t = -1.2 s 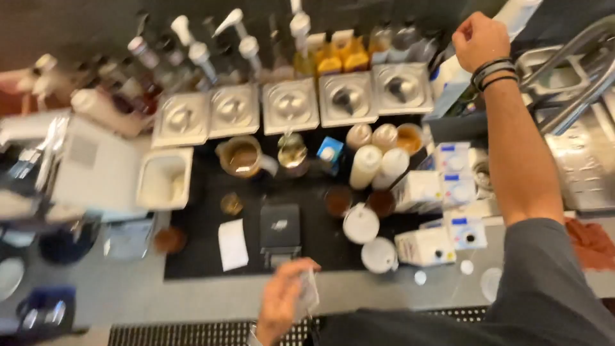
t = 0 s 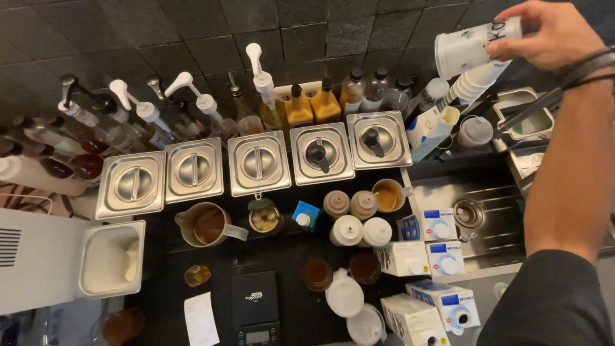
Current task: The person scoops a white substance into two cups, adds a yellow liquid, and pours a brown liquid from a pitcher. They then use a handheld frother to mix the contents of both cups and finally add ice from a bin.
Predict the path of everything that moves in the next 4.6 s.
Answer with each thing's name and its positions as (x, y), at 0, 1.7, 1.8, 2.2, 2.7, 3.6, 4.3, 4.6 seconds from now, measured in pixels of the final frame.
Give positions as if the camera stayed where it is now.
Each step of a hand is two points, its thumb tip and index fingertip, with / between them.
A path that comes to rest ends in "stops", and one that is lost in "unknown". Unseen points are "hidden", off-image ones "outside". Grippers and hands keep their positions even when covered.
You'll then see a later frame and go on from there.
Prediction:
clear plastic cup with logo: (478, 48) hidden hidden hidden (154, 340) (175, 345) (49, 160) (113, 138)
clear plastic cup with logo: hidden (155, 322) (155, 322) (155, 322) (152, 339) outside (22, 186) (89, 162)
clear plastic cup with logo: hidden hidden hidden outside outside outside (71, 199) (131, 178)
left hand: (349, 330)/(358, 325) outside outside/(190, 328) outside outside outside (54, 186)/(52, 191) (110, 161)/(116, 157)

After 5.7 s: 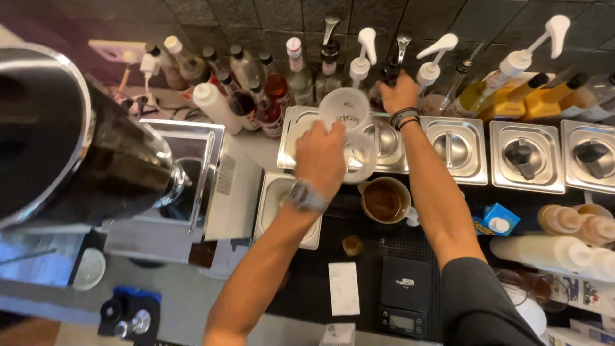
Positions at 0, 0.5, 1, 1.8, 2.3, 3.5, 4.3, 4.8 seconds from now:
clear plastic cup with logo: (344, 110) (293, 328) (282, 342) outside outside outside outside outside
clear plastic cup with logo: (309, 130) outside outside outside outside outside outside outside
clear plastic cup with logo: (354, 158) outside outside outside outside outside outside hidden
syrup bottle with black pump: (387, 85) (418, 88) (306, 329) hidden hidden hidden (300, 344) (300, 344)
left hand: (338, 143)/(342, 138) outside outside outside outside outside outside outside
right hand: (381, 80)/(394, 75) (443, 72)/(460, 79) (307, 296)/(327, 297) (257, 337)/(293, 327) (261, 329)/(298, 329) (255, 331)/(291, 320) (272, 319)/(309, 314) outside/(269, 330)

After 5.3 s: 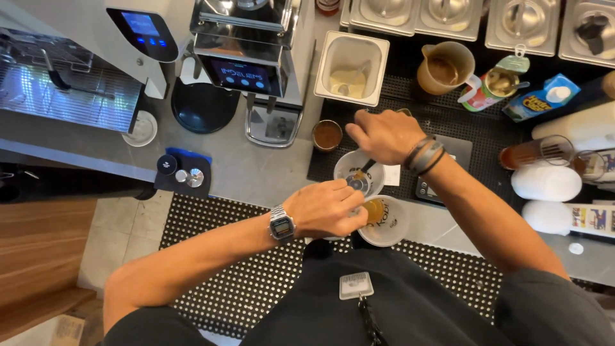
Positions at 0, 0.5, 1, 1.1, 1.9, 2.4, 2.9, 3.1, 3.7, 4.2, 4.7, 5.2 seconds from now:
clear plastic cup with logo: (382, 220) (381, 219) (388, 223) (387, 223) (380, 203) hidden hidden hidden hidden hidden hidden hidden
clear plastic cup with logo: (358, 174) (359, 171) (364, 167) (362, 171) (347, 169) (330, 158) (326, 155) (326, 154) (323, 149) (327, 144) (326, 153) (323, 145)
clear plastic cup with logo: hidden hidden hidden hidden (338, 223) (350, 194) (369, 178) (367, 177) (365, 174) (373, 170) (368, 175) (360, 171)
left hand: (364, 212)/(357, 211) (363, 207)/(357, 207) (369, 213)/(361, 207) (372, 221)/(360, 209) (358, 200)/(355, 201) (336, 187)/(334, 176) (347, 183)/(340, 176) (346, 181)/(339, 175) (347, 179)/(339, 174) (348, 170)/(343, 165) (343, 179)/(342, 175) (337, 171)/(335, 168)
right hand: (347, 124)/(363, 131) (362, 119)/(376, 121) (340, 107)/(354, 115) (336, 117)/(353, 126) (338, 127)/(358, 131) (358, 119)/(366, 114) (344, 115)/(356, 114) (340, 120)/(352, 119) (347, 109)/(363, 115) (342, 117)/(349, 116) (341, 118)/(360, 113) (426, 115)/(412, 111)

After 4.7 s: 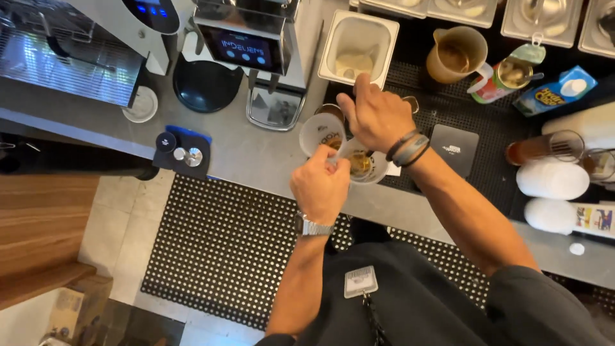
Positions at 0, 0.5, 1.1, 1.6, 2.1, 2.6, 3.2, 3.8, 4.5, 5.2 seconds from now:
clear plastic cup with logo: hidden hidden hidden hidden (433, 128) (450, 135) stops
clear plastic cup with logo: (322, 136) (319, 129) (348, 130) (404, 140) (467, 118) (484, 131) (490, 129) stops
clear plastic cup with logo: (364, 161) (356, 158) (385, 174) (425, 179) (469, 159) (478, 166) (483, 163) stops
syrup bottle with black pump: (377, 156) (377, 156) (482, 81) outside hidden hidden hidden hidden hidden hidden
open steel pan of white powder: (358, 50) (358, 50) (358, 50) (358, 50) (358, 50) (358, 50) (358, 50) (361, 45) (452, 145) (439, 185)
small metal scoop: (351, 71) (351, 71) (351, 71) (351, 71) (351, 71) (351, 71) (351, 71) (351, 71) (395, 151) hidden
left hand: (337, 164)/(337, 160) (332, 156)/(330, 153) (359, 164)/(359, 160) (411, 166)/(409, 162) (461, 143)/(460, 141) (469, 148)/(472, 146) (477, 134)/(468, 117) (356, 74)/(352, 71) (414, 197)/(397, 208) (438, 239)/(430, 242)
right hand: (340, 101)/(360, 97) (428, 103)/(414, 98) (462, 71)/(460, 57) outside outside (472, 187)/(473, 186) (451, 192)/(457, 194) (414, 145)/(415, 149) (449, 158)/(454, 172) (415, 198)/(423, 200)

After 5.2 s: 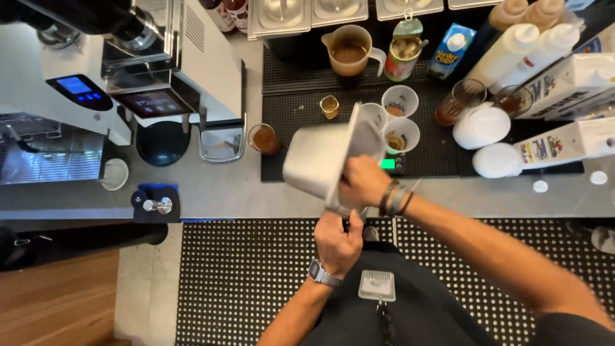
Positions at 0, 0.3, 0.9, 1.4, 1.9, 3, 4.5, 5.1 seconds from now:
open steel pan of white powder: (334, 160) (322, 153) (321, 108) (308, 106) (336, 92) (338, 76) (305, 63) (269, 66)
small metal scoop: hidden hidden (372, 126) (377, 120) hidden (411, 99) (404, 139) (270, 67)
left hand: (353, 207)/(349, 213) (339, 197)/(336, 210) (336, 149)/(335, 159) (316, 152)/(317, 157) (351, 144)/(350, 145) (338, 122)/(336, 131) (297, 107)/(295, 108) (270, 89)/(268, 90)
right hand: (336, 179)/(347, 179) (347, 173)/(342, 173) (391, 125)/(383, 125) (384, 126)/(379, 118) (341, 126)/(353, 133) (434, 104)/(423, 95) (426, 146)/(419, 139) (275, 53)/(280, 50)

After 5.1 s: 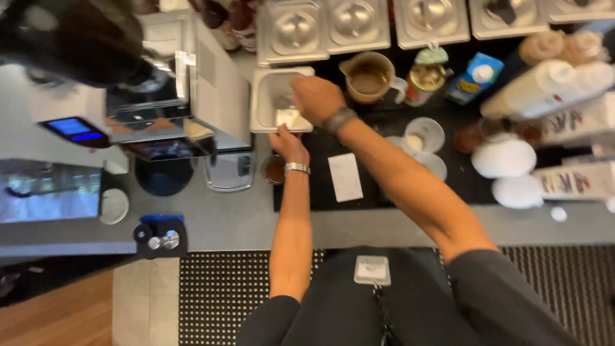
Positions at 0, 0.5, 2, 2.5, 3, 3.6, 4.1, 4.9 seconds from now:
small metal scoop: (286, 103) (293, 117) stops
yellow sauce bottle with black cap: hidden hidden outside outside outside (556, 96) (452, 97) (458, 95)
left hand: (284, 122)/(281, 121) (310, 131)/(306, 134) outside unknown
right hand: (297, 95)/(301, 90) (445, 201)/(444, 203) (492, 227)/(489, 235) outside outside (546, 128)/(537, 102) (450, 143)/(458, 95) (455, 142)/(454, 100)

